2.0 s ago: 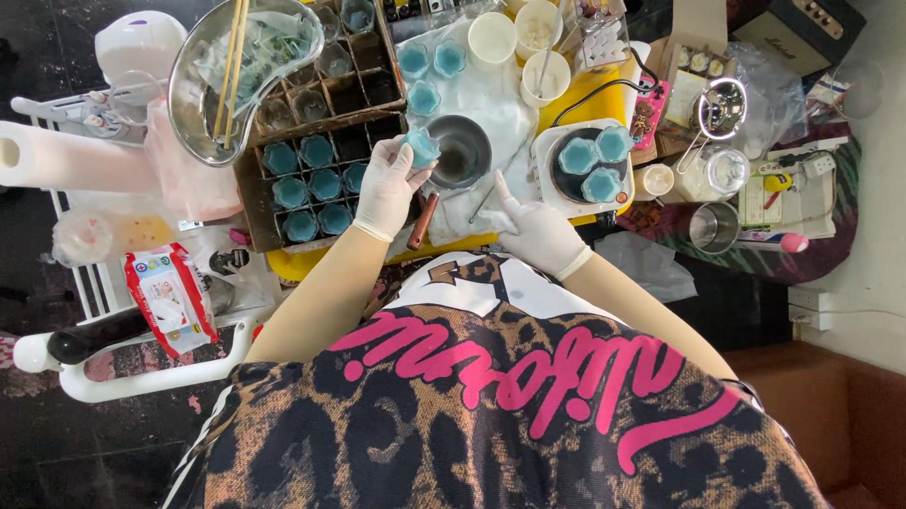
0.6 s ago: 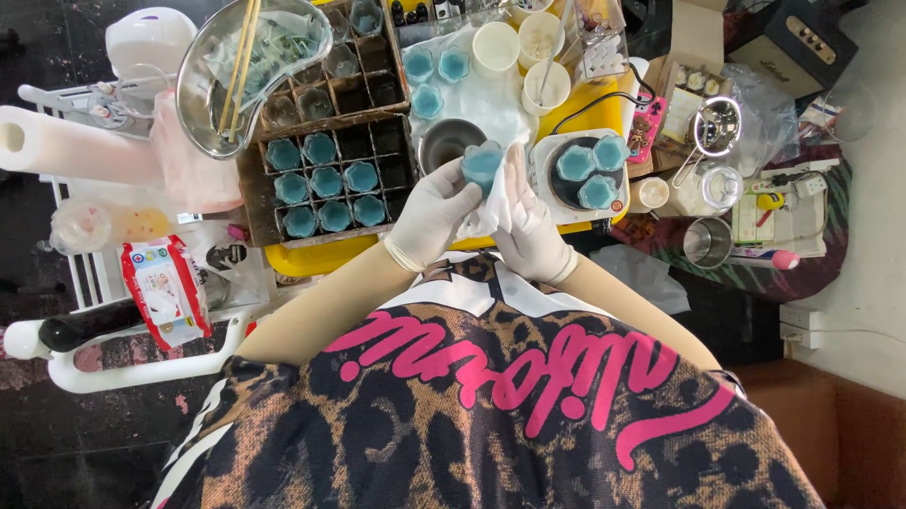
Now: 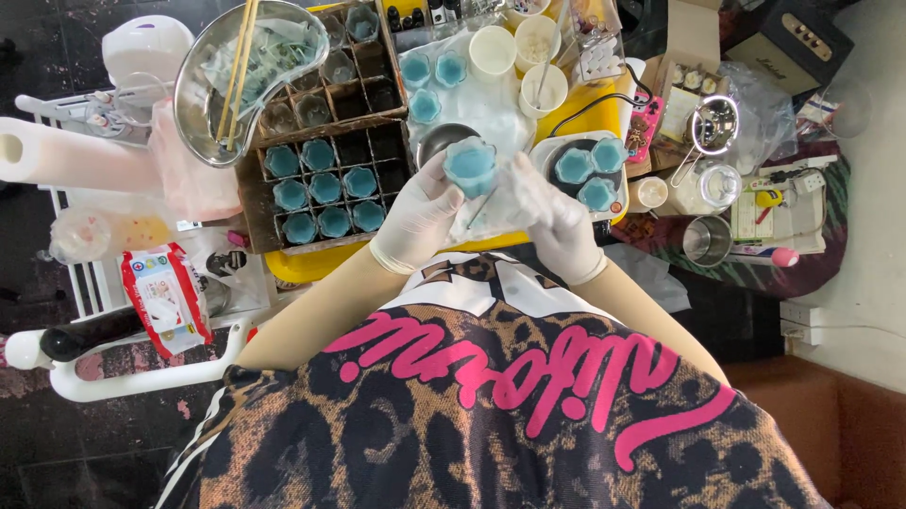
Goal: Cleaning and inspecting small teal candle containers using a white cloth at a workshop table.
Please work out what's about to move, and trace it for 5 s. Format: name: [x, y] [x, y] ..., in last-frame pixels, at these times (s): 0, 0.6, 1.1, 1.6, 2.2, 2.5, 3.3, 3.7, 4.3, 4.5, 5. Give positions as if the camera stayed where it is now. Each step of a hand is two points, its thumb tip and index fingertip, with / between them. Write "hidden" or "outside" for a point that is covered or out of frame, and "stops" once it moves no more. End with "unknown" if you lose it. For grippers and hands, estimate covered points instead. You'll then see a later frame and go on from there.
teal candle container: [470, 167] [507, 197] [512, 209] [505, 205] [456, 89] [455, 109] stops
white cloth: [510, 195] [514, 167] [521, 175] [526, 182] [564, 211] [571, 208] [528, 197] [494, 204] [504, 208] [505, 206] [490, 208]
left hand: [459, 194]/[478, 147] [512, 234]/[491, 177] [525, 242]/[509, 182] [512, 226]/[504, 178] [471, 111]/[445, 73] [466, 115]/[422, 82] [359, 186]/[336, 174] [373, 200]/[342, 184] [370, 197]/[335, 187] [369, 198]/[339, 189] [361, 191]/[343, 179]
right hand: [529, 212]/[515, 175] [544, 191]/[502, 170] [561, 174]/[520, 169] [527, 199]/[523, 159] [580, 210]/[580, 176] [582, 207]/[584, 173] [548, 205]/[540, 165] [519, 206]/[498, 168] [523, 208]/[507, 174] [522, 202]/[506, 172] [509, 204]/[490, 171]

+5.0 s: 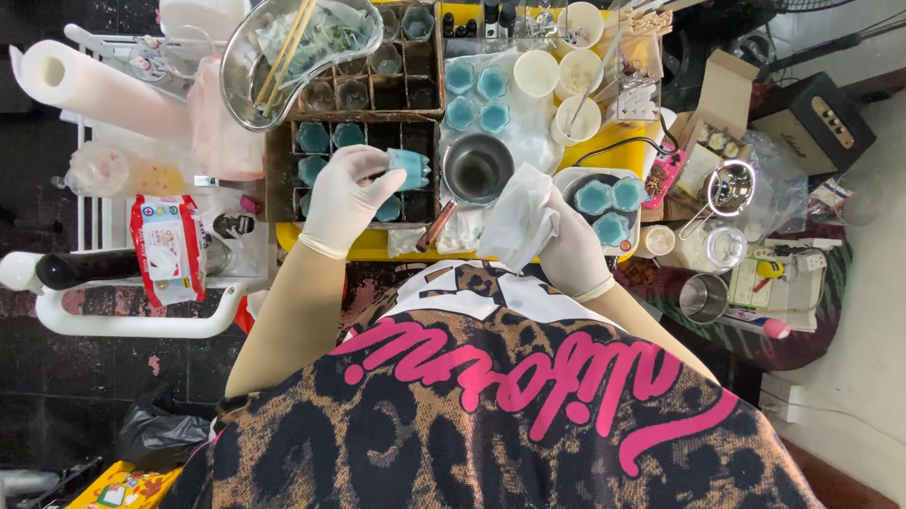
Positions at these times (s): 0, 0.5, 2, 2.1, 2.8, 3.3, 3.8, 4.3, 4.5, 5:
teal candle container: [408, 170] [473, 194] [498, 224] [501, 232] [505, 196] [507, 199] [499, 205] [483, 190] [497, 190] [491, 201]
white cloth: [518, 219] [496, 229] [534, 215] [529, 221] [520, 232] [557, 201] [509, 220] [534, 203] [529, 206] [502, 220]
left hand: [397, 176]/[381, 162] [455, 202]/[464, 191] [488, 249]/[484, 202] [490, 251]/[489, 207] [503, 231]/[491, 173] [493, 232]/[492, 172] [489, 228]/[503, 181] [467, 219]/[472, 162] [496, 226]/[486, 170] [480, 223]/[486, 177]
right hand: [537, 219]/[525, 184] [520, 209]/[489, 187] [550, 216]/[534, 167] [544, 218]/[517, 174] [515, 235]/[514, 205] [588, 206]/[562, 186] [514, 245]/[500, 236] [542, 231]/[537, 208] [536, 228]/[530, 193] [533, 245]/[506, 230]

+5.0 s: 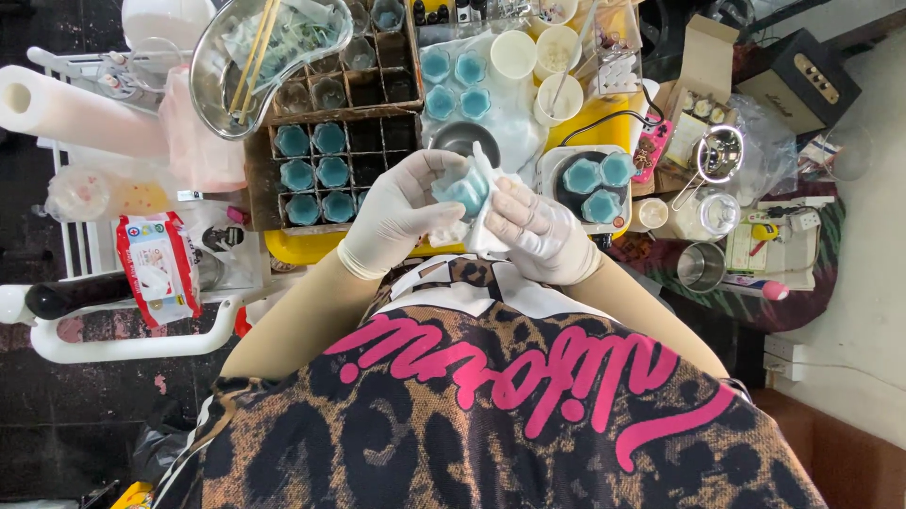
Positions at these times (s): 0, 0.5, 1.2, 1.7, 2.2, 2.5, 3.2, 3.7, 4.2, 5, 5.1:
teal candle container: [463, 191] [493, 183] [510, 207] [494, 207] [512, 192] [524, 199] [513, 210] [488, 201] [470, 163] [473, 164] [479, 173]
white cloth: [484, 206] [515, 196] [509, 177] [513, 189] [513, 163] [518, 171] [485, 216] [510, 225] [521, 196] [490, 207] [495, 193]
left hand: [460, 213]/[461, 165] [492, 211]/[487, 157] [515, 232]/[484, 180] [515, 238]/[502, 178] [514, 240]/[496, 171] [519, 230]/[504, 182] [520, 227]/[503, 182] [493, 220]/[498, 171] [467, 194]/[458, 143] [470, 187]/[456, 149] [476, 195]/[466, 153]
right hand: [519, 229]/[488, 217] [525, 179]/[499, 153] [547, 175]/[508, 176] [538, 165]/[505, 166] [557, 177]/[498, 172] [573, 165]/[493, 171] [530, 160]/[509, 176] [515, 204]/[488, 193] [553, 173]/[514, 154] [495, 216]/[480, 185] [504, 205]/[481, 190]

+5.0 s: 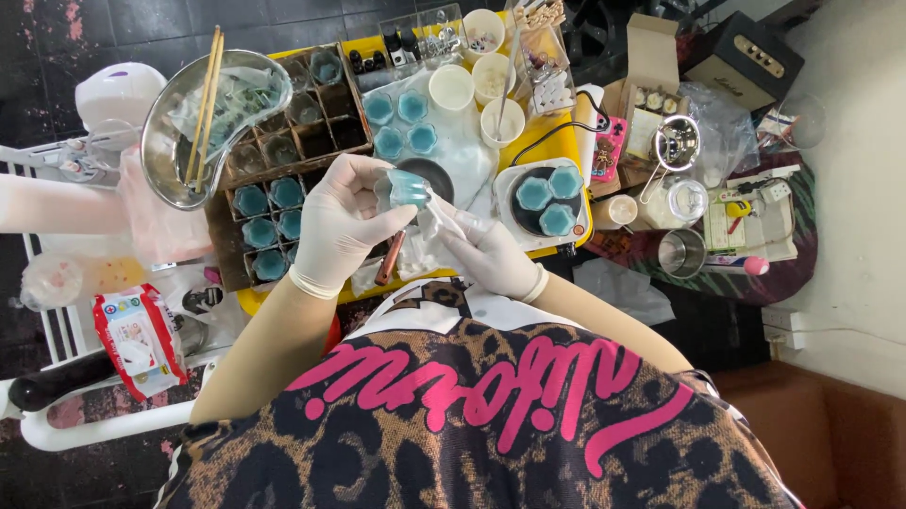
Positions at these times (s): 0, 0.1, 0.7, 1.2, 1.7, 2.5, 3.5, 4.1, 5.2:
teal candle container: [403, 191] [410, 198] [375, 176] [370, 185] [423, 214] [474, 123] [458, 122] stops
teal candle container: [278, 260] [278, 260] [278, 260] [278, 260] [278, 260] [278, 260] [278, 260] [278, 260] [178, 281]
white cloth: [439, 226] [444, 211] [451, 238] [455, 213] [453, 220] [598, 227] [562, 224] [465, 208] [463, 212]
left hand: [407, 212]/[388, 178] [413, 220]/[397, 181] [392, 195]/[366, 155] [341, 185]/[365, 164] [427, 241]/[414, 189] [492, 139]/[481, 100] [398, 144]/[376, 130] [347, 253]/[314, 239] [340, 252]/[301, 241]
right hand: [446, 234]/[426, 206] [454, 221]/[431, 210] [468, 214]/[431, 200] [481, 175]/[449, 165] [468, 179]/[417, 177] [641, 196]/[596, 176] [595, 193]/[560, 171] [481, 181]/[448, 172] [474, 197]/[451, 178]

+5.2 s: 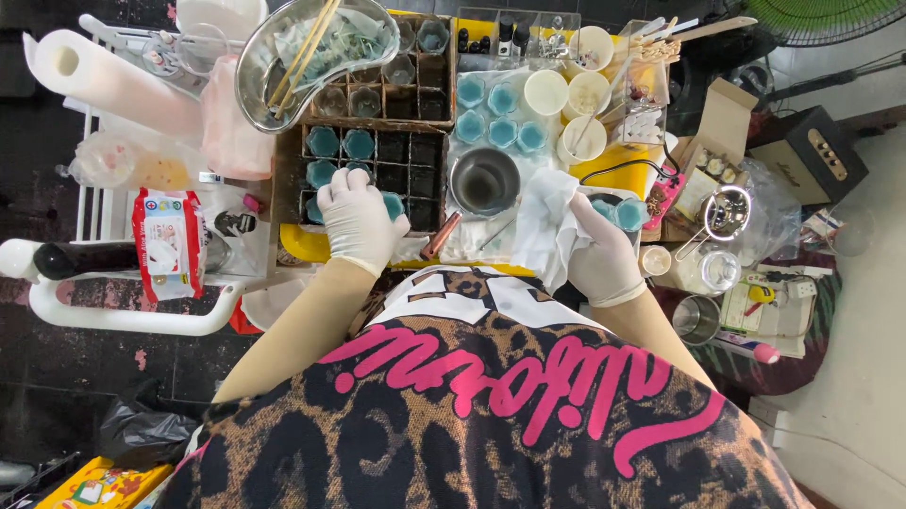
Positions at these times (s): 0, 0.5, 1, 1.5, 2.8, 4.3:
teal candle container: [389, 206] [473, 186] [503, 162] [513, 156] [490, 168] [507, 185]
white cloth: [548, 226] [534, 221] [551, 234] [514, 227] [526, 248] [531, 250]
left hand: [404, 224]/[373, 202] [472, 211]/[472, 164] [511, 178]/[508, 146] [532, 164]/[511, 148] [505, 165]/[487, 161] [518, 207]/[515, 162]
right hand: [564, 215]/[548, 191] [561, 202]/[535, 174] [558, 231]/[562, 181] [510, 229]/[558, 161] [536, 261]/[537, 198] [536, 251]/[539, 190]

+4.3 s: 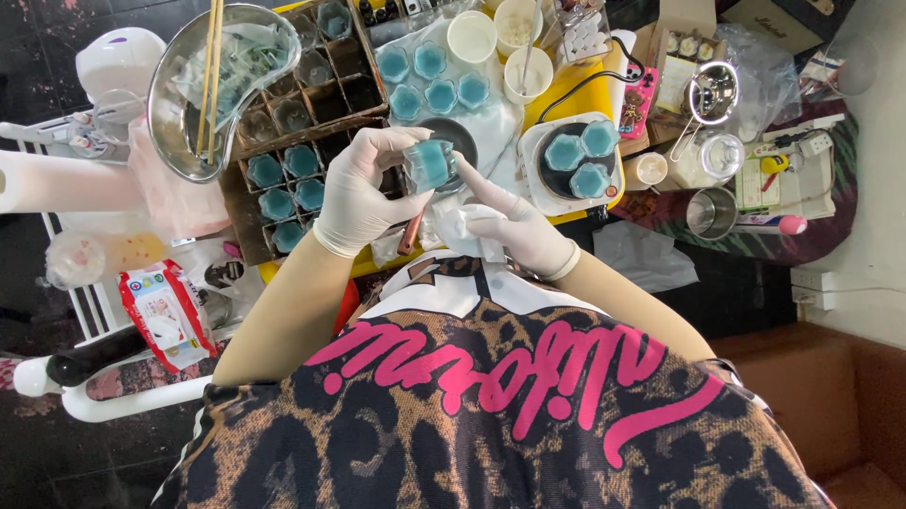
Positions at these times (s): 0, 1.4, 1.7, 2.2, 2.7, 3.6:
teal candle container: [429, 165] [442, 174] [434, 163] [416, 160] [417, 157] [421, 184]
white cloth: [467, 226] [487, 216] [492, 216] [482, 214] [491, 213] [514, 211]
left hand: [434, 190]/[409, 147] [444, 200]/[430, 151] [439, 187]/[421, 143] [428, 173]/[405, 158] [427, 171]/[406, 154] [426, 213]/[408, 171]
right hand: [470, 227]/[456, 162] [483, 218]/[472, 177] [493, 215]/[480, 173] [482, 213]/[482, 157] [497, 213]/[490, 169] [524, 194]/[522, 211]

